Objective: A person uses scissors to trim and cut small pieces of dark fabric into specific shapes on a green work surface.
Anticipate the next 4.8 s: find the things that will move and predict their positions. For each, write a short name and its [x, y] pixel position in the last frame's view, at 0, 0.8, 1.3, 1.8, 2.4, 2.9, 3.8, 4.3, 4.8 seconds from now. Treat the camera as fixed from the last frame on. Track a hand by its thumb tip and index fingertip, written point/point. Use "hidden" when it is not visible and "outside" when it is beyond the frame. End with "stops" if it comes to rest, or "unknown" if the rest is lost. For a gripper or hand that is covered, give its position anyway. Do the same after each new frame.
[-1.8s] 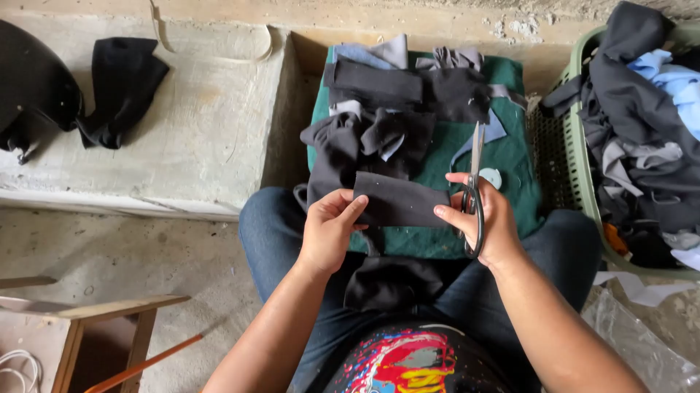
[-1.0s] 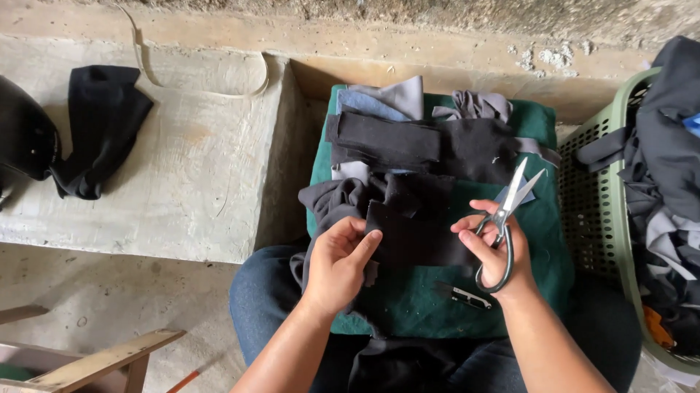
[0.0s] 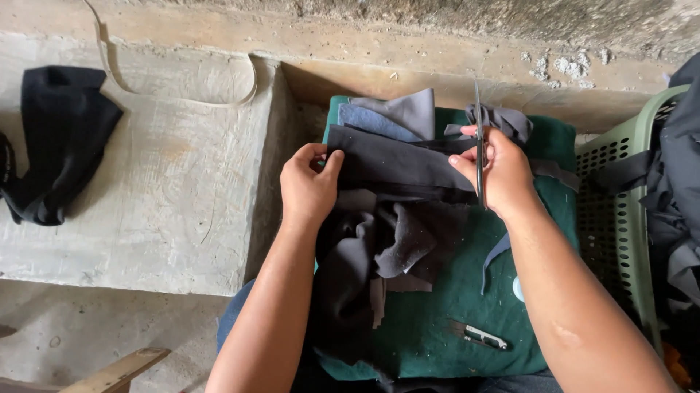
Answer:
black-handled scissors: [480, 147] [525, 145] [510, 137] [419, 126] [491, 165] [525, 136] [489, 149] [364, 144] [379, 151]
tapered dark fabric strip: [396, 159] [300, 142] stops
wide dark fabric piece: [448, 146] [469, 152] [453, 140] [402, 110] [358, 138] [343, 141] stops
narrow dark fabric strip: hidden hidden hidden hidden [440, 136] [450, 140] [439, 153] hidden hidden
left hand: [338, 154]/[332, 153] [404, 234]/[401, 227] [390, 202]/[395, 177] [401, 196]/[379, 157] [334, 163]/[338, 166] [379, 169]/[377, 138] [388, 196]/[379, 157] [385, 202]/[371, 161] [363, 187]/[349, 180]
right hand: [454, 161]/[463, 131] [491, 149]/[508, 139] [479, 150]/[497, 138] [391, 125]/[403, 93] [454, 169]/[467, 156] [501, 144]/[514, 129] [478, 154]/[493, 143] [373, 152]/[370, 120] [364, 151]/[375, 125]

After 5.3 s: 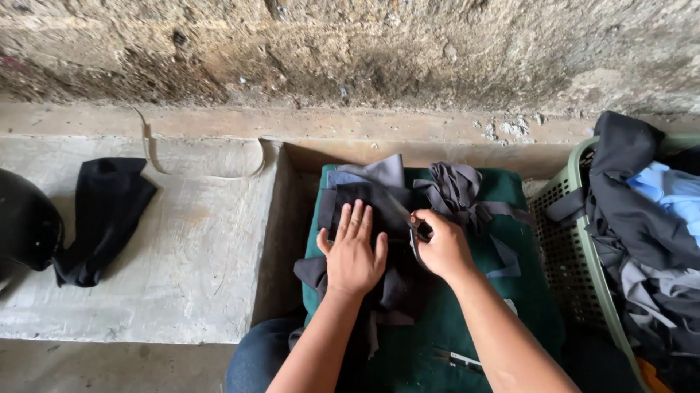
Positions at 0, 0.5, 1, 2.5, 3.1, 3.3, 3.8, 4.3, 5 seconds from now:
black-handled scissors: [413, 224] [406, 219] [595, 279] outside outside outside outside outside outside
left hand: [382, 233]/[369, 207] [376, 228]/[373, 207] [336, 323]/[317, 298] outside outside outside outside outside outside
right hand: [412, 235]/[411, 217] [409, 233]/[406, 211] [572, 279]/[574, 260] outside outside outside outside outside outside

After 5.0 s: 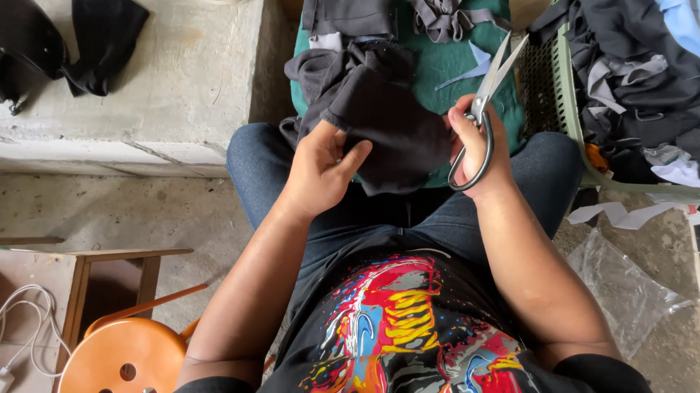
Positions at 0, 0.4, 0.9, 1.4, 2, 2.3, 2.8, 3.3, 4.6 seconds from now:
black-handled scissors: [478, 112] [444, 154] [449, 147] [465, 126] [469, 119] [440, 157] [421, 167] [415, 194] [457, 161]
dark fabric scrap: [388, 131] [371, 152] [391, 189] [405, 177] [384, 145] [346, 176] [378, 191] [345, 176] [381, 196]
left hand: [369, 142]/[368, 103] [362, 147]/[364, 121] [387, 197]/[401, 171] [390, 198]/[372, 142] [359, 163]/[366, 166] [348, 153]/[348, 160] [390, 192]/[384, 198] [371, 201]/[351, 177] [391, 193]/[389, 189]
right hand: [449, 110]/[455, 109] [415, 170]/[427, 154] [419, 186]/[429, 147] [427, 142]/[444, 114] [427, 120]/[448, 99] [410, 176]/[419, 144] [400, 214]/[401, 158] [393, 245]/[389, 186] [419, 184]/[422, 149]

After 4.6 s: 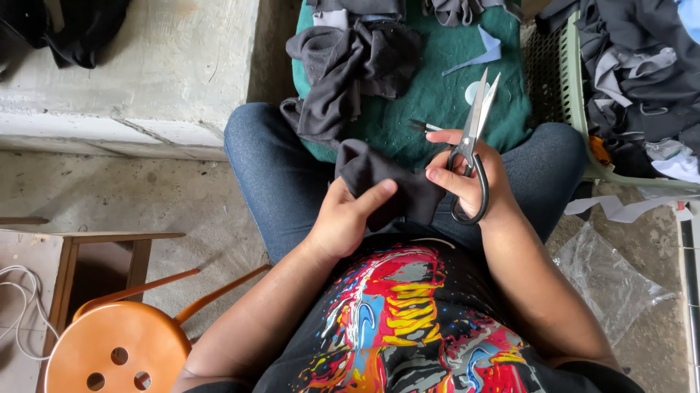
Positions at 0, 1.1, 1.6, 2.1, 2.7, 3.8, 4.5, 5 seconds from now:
black-handled scissors: [468, 148] [443, 216] [429, 200] [424, 200] [417, 196] [413, 194] stops
dark fabric scrap: [388, 183] [348, 150] [348, 147] [336, 143] [328, 143] stops
left hand: [402, 180]/[399, 176] [313, 127]/[336, 115] [369, 155]/[355, 131] [370, 145]/[346, 117] [361, 142]/[342, 119] [377, 149]/[359, 134] stops
right hand: [428, 171]/[432, 136] [433, 228]/[424, 227] [413, 213]/[406, 209] [406, 210]/[398, 203] [403, 203]/[395, 200] [397, 200]/[390, 198] stops

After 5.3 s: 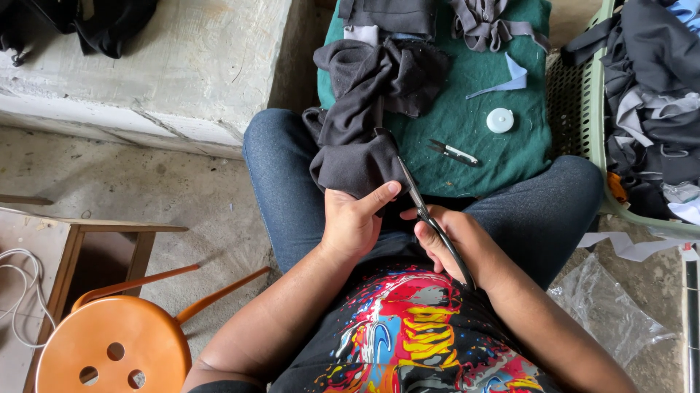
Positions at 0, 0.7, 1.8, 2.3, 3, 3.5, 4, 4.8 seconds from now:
dark fabric scrap: [358, 166] [355, 167] [353, 163] [360, 171] [365, 177] stops
left hand: [402, 175]/[389, 161] [400, 176]/[386, 162] [393, 175]/[379, 159] [404, 188]/[392, 169] [410, 199]/[404, 189] [413, 199]/[405, 194] [410, 203]/[395, 175] [408, 203]/[383, 150]
right hand: [415, 221]/[405, 223] [413, 224]/[408, 228] [416, 236]/[407, 234] [408, 223]/[414, 244] [410, 217]/[419, 244] [411, 216]/[421, 247] [413, 213]/[425, 250] [404, 224]/[419, 246]

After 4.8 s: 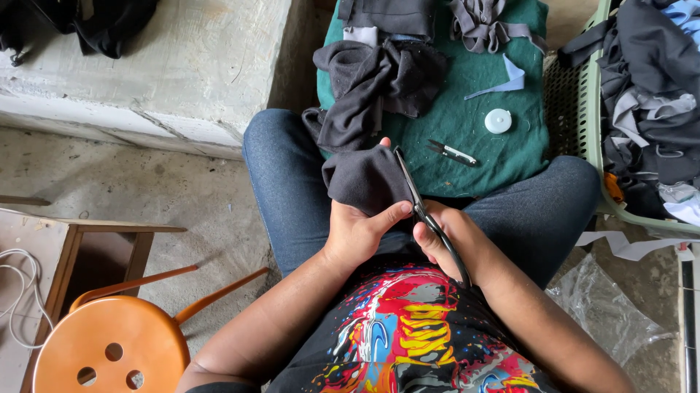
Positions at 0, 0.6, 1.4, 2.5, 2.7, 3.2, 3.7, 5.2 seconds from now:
black-handled scissors: [423, 212] [425, 211] [424, 212] [425, 209] [425, 209] [429, 203] [466, 187] [480, 196]
dark fabric scrap: [365, 179] [369, 181] [369, 181] [368, 178] [368, 179] [368, 178] [383, 184] [359, 159]
left hand: [407, 203]/[382, 150] [416, 209]/[391, 155] [416, 210]/[389, 151] [415, 205]/[393, 150] [414, 205]/[393, 150] [415, 203]/[396, 150] [399, 188]/[410, 162] [335, 163]/[347, 150]
right hand: [403, 224]/[418, 246] [416, 217]/[418, 244] [409, 217]/[422, 243] [410, 213]/[424, 241] [409, 211]/[424, 239] [411, 201]/[428, 243] [424, 204]/[439, 175] [452, 193]/[463, 186]

